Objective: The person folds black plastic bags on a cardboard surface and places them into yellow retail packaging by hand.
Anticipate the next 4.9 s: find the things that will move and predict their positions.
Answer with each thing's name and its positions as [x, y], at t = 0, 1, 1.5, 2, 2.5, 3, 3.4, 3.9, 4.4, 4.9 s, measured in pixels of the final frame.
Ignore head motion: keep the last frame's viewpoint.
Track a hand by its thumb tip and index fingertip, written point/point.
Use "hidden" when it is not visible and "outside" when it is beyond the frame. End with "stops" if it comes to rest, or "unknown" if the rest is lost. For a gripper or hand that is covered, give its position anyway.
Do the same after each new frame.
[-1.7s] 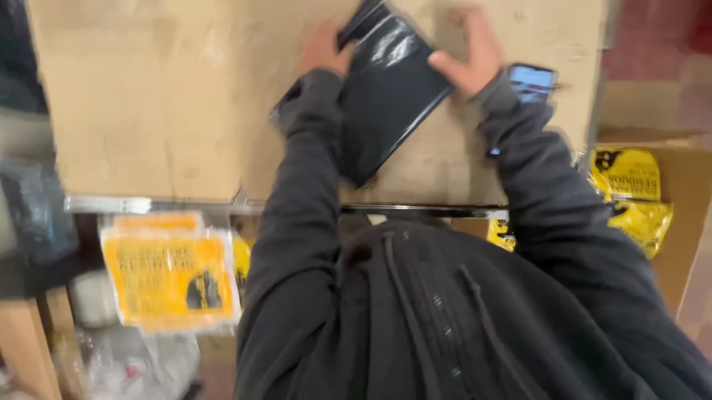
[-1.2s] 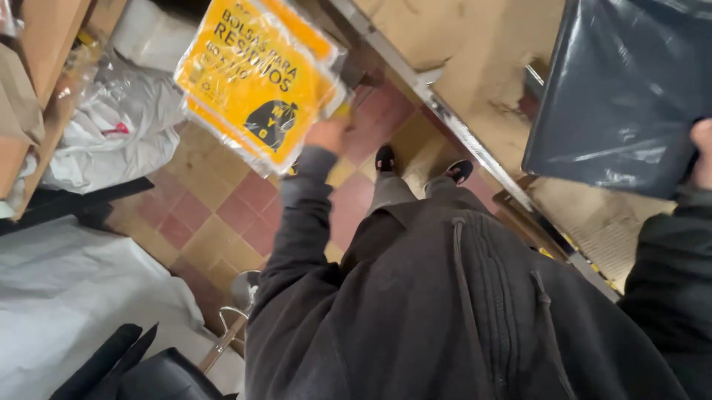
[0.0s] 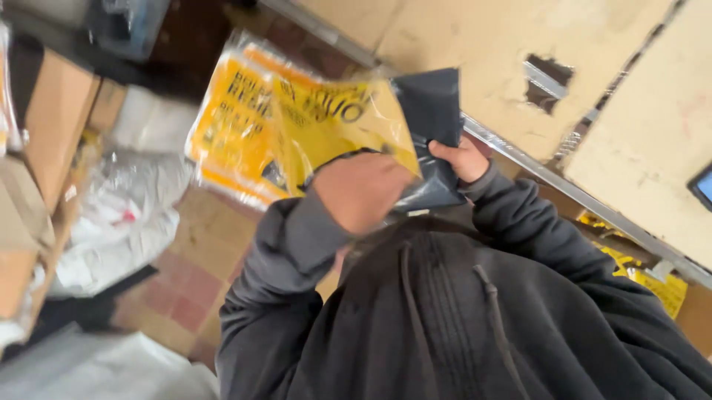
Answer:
folded black plastic bag: [423, 133] [515, 110] [472, 113] [467, 123] hidden hidden hidden hidden hidden hidden
yellow printed packaging sleeve: [339, 128] outside outside [491, 5] [568, 94] outside outside stops
left hand: [407, 184]/[405, 181] [457, 28]/outside [413, 47]/[415, 25] [409, 105]/[420, 82] [471, 122]/[482, 119] [709, 83]/outside [588, 20]/[586, 26] outside outside outside/[606, 3]
right hand: [428, 143]/[430, 139] [563, 129]/[565, 126] [573, 115]/[560, 115] [540, 111]/[545, 111] [656, 174]/outside outside [686, 325]/[696, 334] [663, 264]/outside [655, 263]/[699, 267] [703, 199]/outside

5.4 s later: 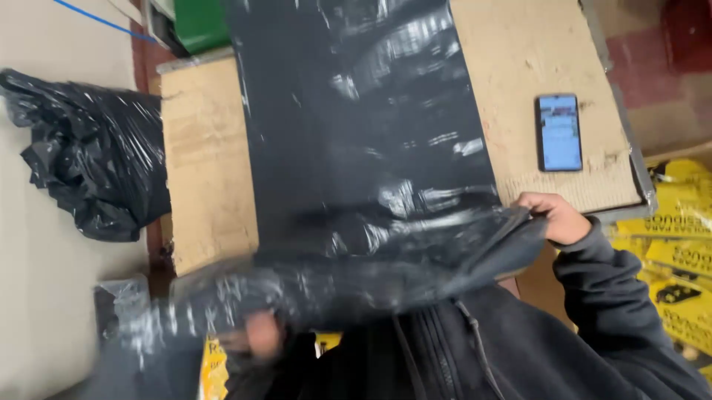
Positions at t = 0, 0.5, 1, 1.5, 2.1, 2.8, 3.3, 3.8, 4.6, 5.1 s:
folded black plastic bag: [356, 178] [369, 122] [371, 130] [380, 133] [365, 165] [371, 145] [396, 177] [415, 191] [446, 178] [430, 226]
left hand: [250, 168]/[250, 162] [279, 218]/[260, 223] [377, 162]/[358, 135] [378, 100]/[378, 90] [226, 144]/[234, 140] [236, 129]/[235, 125] [361, 216]/[346, 194] [358, 261]/[353, 235] [386, 184]/[376, 195] [413, 222]/[404, 215]
right hand: [517, 236]/[517, 218] [472, 162]/[482, 151] [443, 143]/[448, 114] [456, 25]/[478, 10] [479, 94]/[457, 91] [473, 58]/[475, 51] [427, 213]/[430, 185] [413, 222]/[417, 188] [472, 216]/[465, 214] [452, 196]/[435, 184]

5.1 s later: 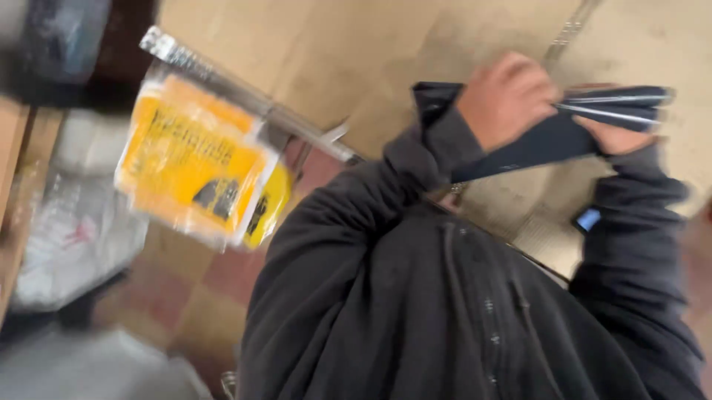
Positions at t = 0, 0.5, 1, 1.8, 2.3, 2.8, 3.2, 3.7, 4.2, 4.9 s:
folded black plastic bag: [540, 128] [462, 146] [388, 163] [577, 117] [493, 138] [506, 137] [463, 99] [435, 118] [561, 155] hidden
yellow printed packaging sleeve: [198, 164] [198, 157] [194, 150] outside outside outside outside outside [525, 73] outside
left hand: [551, 103]/[554, 87] [261, 192]/[250, 180] [225, 182]/[234, 180] [474, 40]/[468, 42] [456, 37]/outside [434, 58]/[445, 21] [385, 47]/[384, 31] [380, 78]/[393, 53] [490, 134]/[504, 125] [675, 16]/[684, 13]
right hand: [578, 121]/[578, 94] [506, 148]/[507, 128] [432, 156]/[431, 145] [605, 163]/[647, 150] [545, 160]/[549, 150] [560, 158]/[564, 150] [485, 188]/[475, 187] [513, 63]/[513, 71] [583, 195]/[640, 137] outside

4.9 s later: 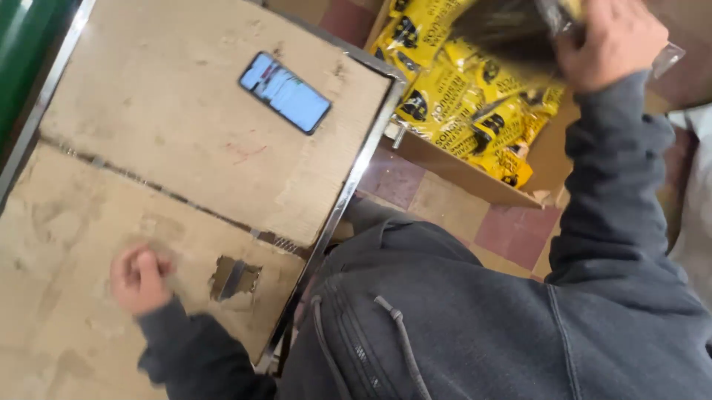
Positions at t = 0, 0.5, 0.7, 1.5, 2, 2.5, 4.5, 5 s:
yellow printed packaging sleeve: [523, 33] [432, 43] [432, 43] [432, 43] hidden hidden hidden hidden
folded black plastic bag: hidden hidden hidden hidden outside [147, 337] [154, 270] [195, 278]
left hand: [144, 256]/[142, 249] [110, 281]/[114, 280] [78, 277]/[87, 274] outside outside/[7, 272] outside [4, 313]/[50, 271] [61, 386]/[58, 388]
right hand: [572, 29]/[583, 4] [339, 205]/[352, 200] [274, 277]/[276, 266] [226, 290]/[222, 282] [224, 260]/[223, 254] [245, 199]/[211, 165] unknown

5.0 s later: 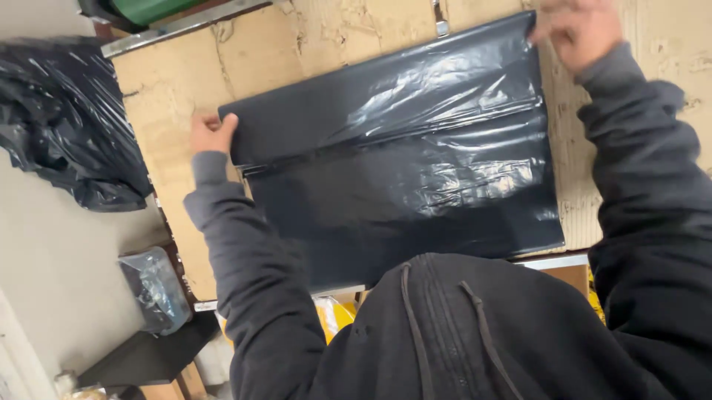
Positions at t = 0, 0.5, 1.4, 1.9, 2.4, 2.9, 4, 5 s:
folded black plastic bag: [395, 150] [407, 128] [423, 146] [455, 166] [466, 147] [443, 225] [358, 285] [441, 216]
yellow printed packaging sleeve: [258, 336] [258, 336] [258, 336] [258, 336] [258, 336] [258, 336] outside [275, 126]
left hand: [230, 116]/[222, 113] [234, 113]/[224, 109] [377, 216]/[341, 178] [427, 221]/[419, 215] [396, 170]/[381, 171] [409, 294]/[400, 297] outside [333, 171]/[319, 159]

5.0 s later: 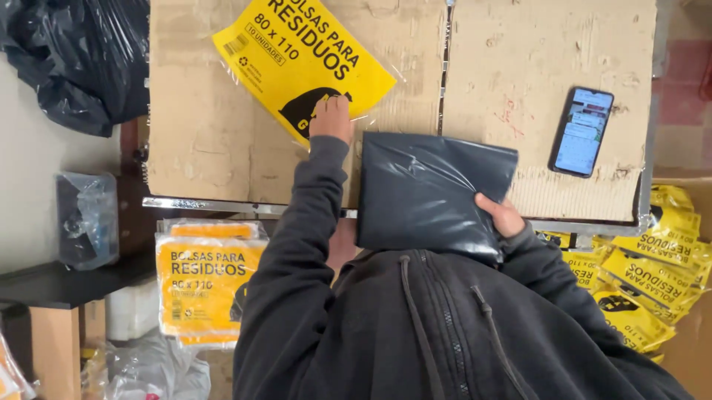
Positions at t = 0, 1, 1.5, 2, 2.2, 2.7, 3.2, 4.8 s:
folded black plastic bag: [434, 194] [370, 205] [392, 253] hidden hidden hidden hidden hidden
yellow printed packaging sleeve: [306, 64] [306, 83] [357, 154] [508, 317] outside [690, 295] stops
left hand: [348, 122]/[341, 104] [299, 205]/[293, 176] [332, 261]/[345, 253] [414, 256]/[433, 256] [513, 247]/[527, 247] [464, 204]/[469, 205] [425, 105]/[423, 105] unknown
right hand: [478, 196]/[479, 185] [390, 124]/[395, 123] [438, 232]/[442, 228] outside outside [637, 358]/[650, 366] [617, 280]/[679, 271] [618, 272]/[663, 267]

